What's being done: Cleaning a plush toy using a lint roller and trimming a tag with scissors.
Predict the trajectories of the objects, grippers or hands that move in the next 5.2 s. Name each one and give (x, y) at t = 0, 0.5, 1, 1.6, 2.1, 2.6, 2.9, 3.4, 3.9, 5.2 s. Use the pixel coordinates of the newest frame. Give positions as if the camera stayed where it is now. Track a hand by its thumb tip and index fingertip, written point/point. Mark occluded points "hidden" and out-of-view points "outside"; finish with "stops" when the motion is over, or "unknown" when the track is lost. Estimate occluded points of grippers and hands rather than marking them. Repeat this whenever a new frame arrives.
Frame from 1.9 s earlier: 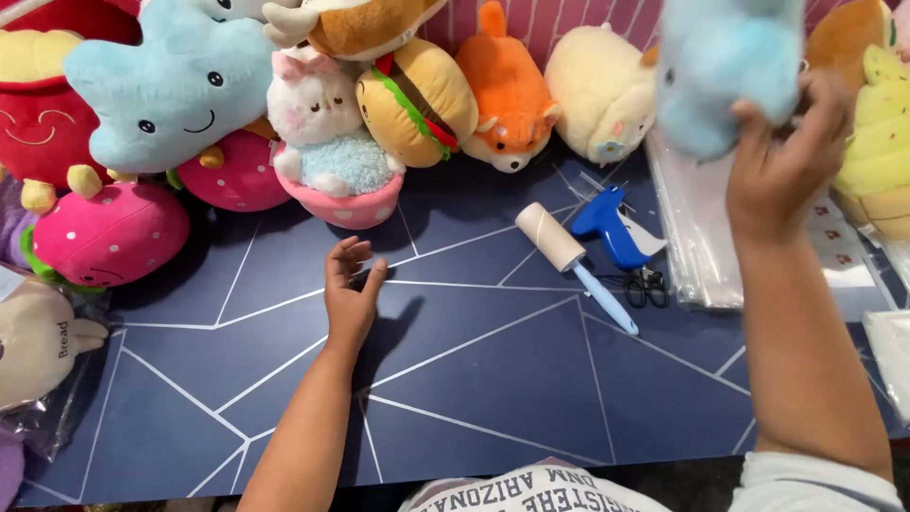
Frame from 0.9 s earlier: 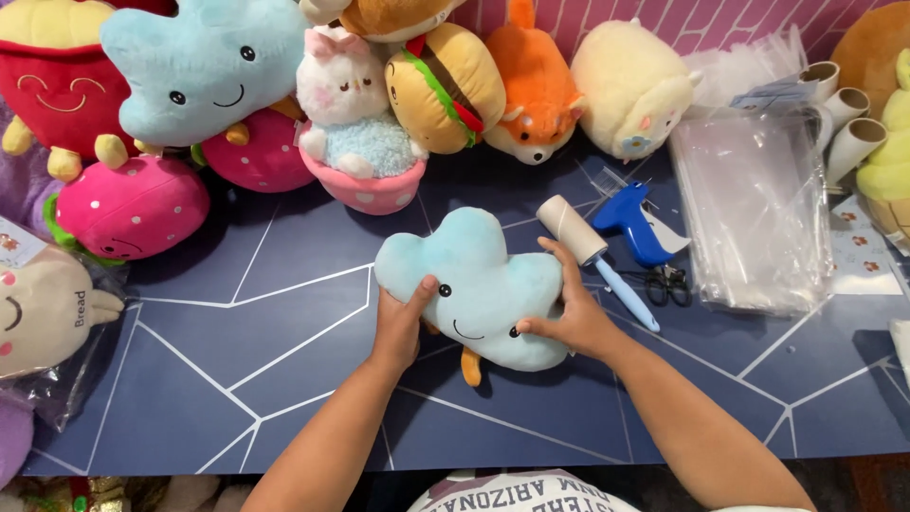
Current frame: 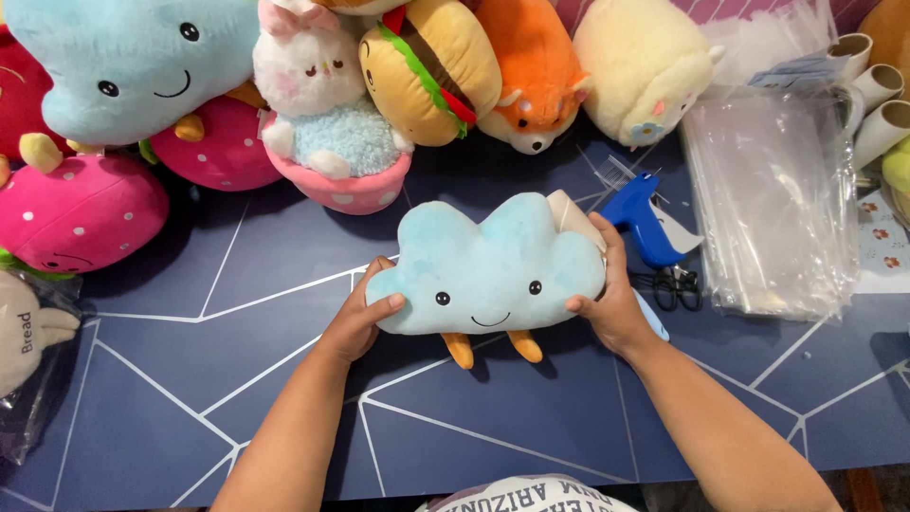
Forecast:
light blue cloud plush toy: (486, 270) (482, 333) (471, 325) (458, 296) (449, 260) (449, 286) (457, 282) (466, 290) (465, 297) (456, 261)
lint roller with blue handle: (583, 230) (583, 230) (583, 230) (592, 236) (502, 300) (512, 296) (568, 231) (563, 235) (548, 246) (461, 351)
left hand: (401, 295)/(393, 283) (443, 315)/(458, 284) (431, 299)/(447, 299) (377, 285)/(394, 258) (434, 309)/(423, 265) (431, 318)/(431, 276) (427, 328)/(424, 258) (434, 342)/(438, 260) (437, 348)/(440, 262) (369, 256)/(384, 244)
right hand: (566, 306)/(595, 214) (557, 283)/(536, 263) (500, 350)/(485, 281) (602, 269)/(622, 258) (524, 318)/(531, 302) (530, 319)/(538, 302) (582, 268)/(589, 253) (577, 272)/(582, 248) (561, 285)/(570, 257) (489, 360)/(482, 338)

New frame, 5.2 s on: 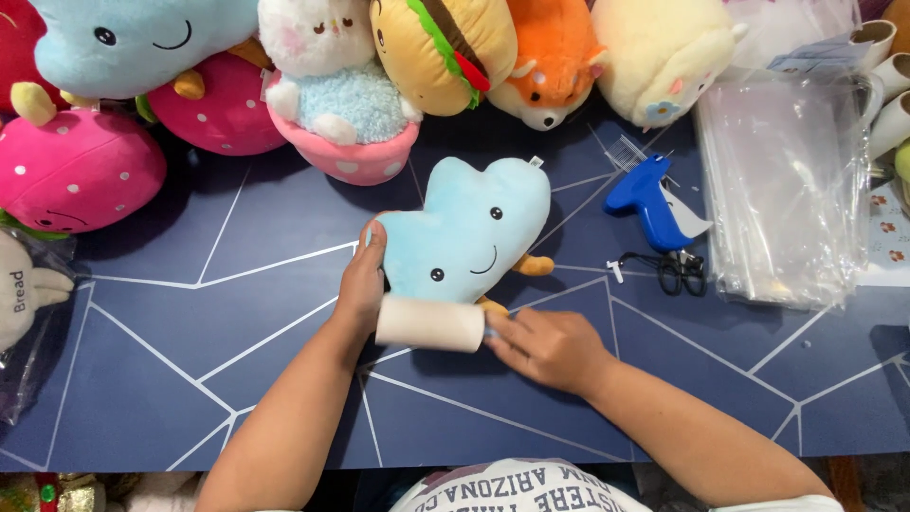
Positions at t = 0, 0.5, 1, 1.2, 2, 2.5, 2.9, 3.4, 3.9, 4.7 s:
light blue cloud plush toy: (464, 238) (446, 240) (442, 235) (442, 228) (462, 266) (475, 288) (473, 310) stops
lint roller with blue handle: (465, 329) (512, 273) (571, 216) (507, 286) (572, 221) (591, 210) (576, 228) stops
left hand: (376, 227)/(390, 217) (362, 220)/(379, 214) (344, 229)/(379, 221) (337, 230)/(374, 222) (379, 259)/(413, 245) (377, 255)/(419, 255) (379, 248)/(421, 265) stops
right hand: (494, 338)/(487, 316) (531, 295)/(529, 275) (578, 249)/(576, 253) (527, 301)/(534, 292) (579, 254)/(584, 240) (601, 242)/(609, 240) (602, 233)/(603, 229) (580, 270)/(578, 266) (582, 267)/(585, 272) (574, 273)/(569, 260)

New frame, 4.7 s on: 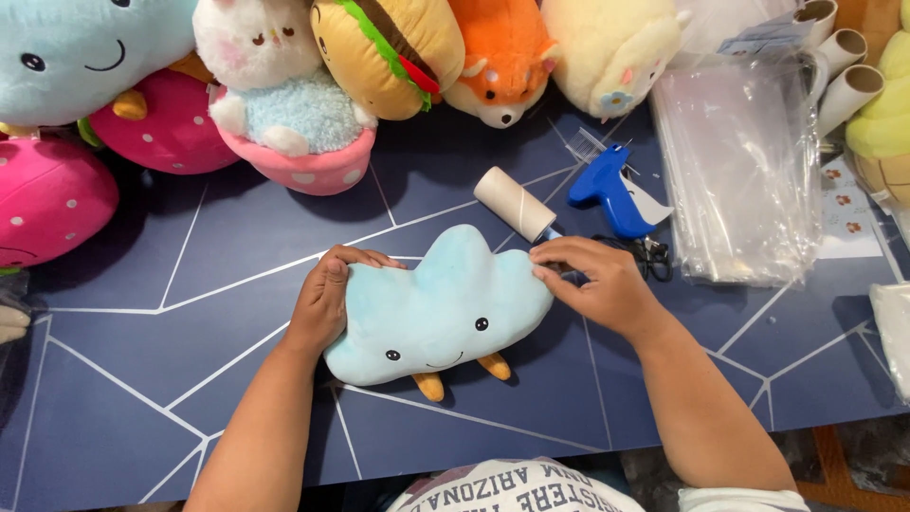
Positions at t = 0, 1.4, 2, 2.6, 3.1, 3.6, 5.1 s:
light blue cloud plush toy: (438, 310) (366, 326) (365, 326) (366, 325) (365, 324) (361, 323) (355, 328)
left hand: (333, 256)/(381, 268) (482, 332)/(475, 319) (478, 330)/(474, 322) (482, 328)/(474, 323) (479, 325)/(471, 319) (472, 324)/(465, 323) (467, 325)/(457, 320)
right hand: (535, 268)/(529, 256) (497, 324)/(497, 327) (496, 325)/(497, 328) (491, 324)/(491, 324) (492, 320)/(488, 321) (484, 328)/(482, 328) (477, 328)/(476, 325)

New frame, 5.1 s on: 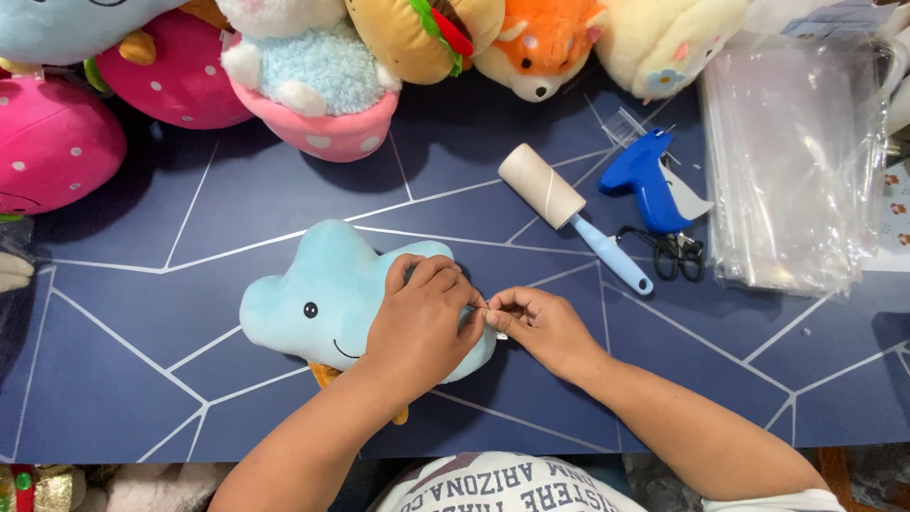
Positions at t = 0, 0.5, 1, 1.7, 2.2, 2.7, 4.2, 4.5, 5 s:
light blue cloud plush toy: (361, 304) (360, 303) (360, 303) (370, 304) (366, 300) (363, 279) (358, 264) (357, 264) (351, 264)
left hand: (479, 312)/(469, 305) (480, 308)/(470, 301) (482, 337)/(475, 312) (504, 322)/(484, 301) (488, 316)/(482, 316) (487, 313)/(483, 307) (476, 310)/(466, 289) (470, 311)/(464, 293) (463, 300)/(461, 299)
right hand: (488, 315)/(488, 312) (483, 313)/(480, 311) (486, 308)/(481, 308) (493, 304)/(493, 308) (488, 307)/(489, 309) (484, 303)/(483, 295) (491, 292)/(482, 287) (483, 294)/(480, 297) (473, 303)/(474, 297)

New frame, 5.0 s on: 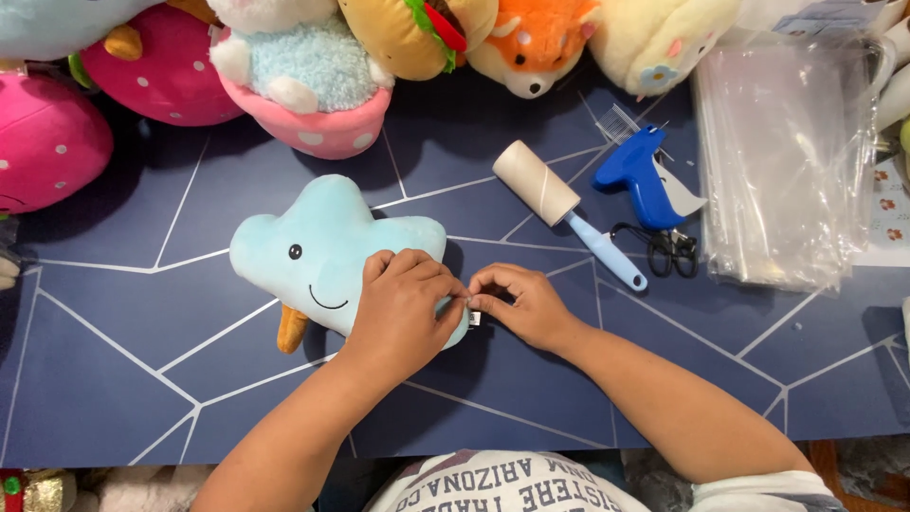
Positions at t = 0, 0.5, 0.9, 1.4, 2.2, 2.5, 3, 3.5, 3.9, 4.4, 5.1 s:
right hand: (469, 300)/(470, 295) (467, 304)/(467, 305) (466, 299)/(467, 302) (461, 302)/(470, 290) (464, 300)/(470, 291) (467, 298)/(477, 291) (469, 299)/(478, 292) (468, 300)/(486, 287) (472, 306)/(494, 288) (470, 305)/(495, 289) (470, 301)/(499, 297)

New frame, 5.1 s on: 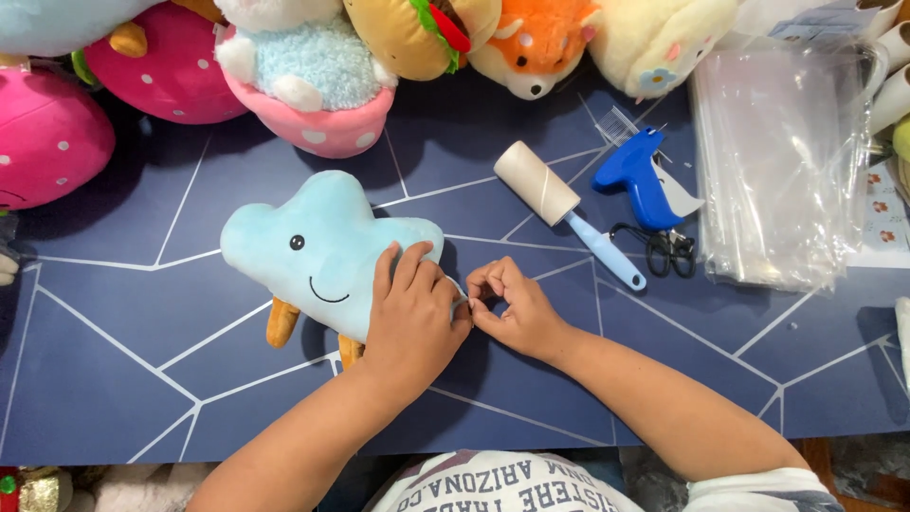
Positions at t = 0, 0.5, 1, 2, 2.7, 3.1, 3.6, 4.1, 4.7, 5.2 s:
left hand: (456, 303)/(446, 299) (456, 295)/(448, 297) (454, 299)/(448, 296) (458, 309)/(450, 306) (456, 311)/(448, 301) (452, 307)/(448, 301) (470, 307)/(462, 299) (474, 305)/(467, 297) (466, 304)/(458, 302) (468, 306)/(456, 303)
right hand: (471, 299)/(500, 296) (469, 303)/(481, 289) (467, 304)/(475, 292) (471, 312)/(497, 305) (470, 302)/(488, 319) (465, 296)/(461, 299) (473, 305)/(471, 294) (474, 301)/(472, 291) (475, 302)/(473, 305) (480, 291)/(476, 294)

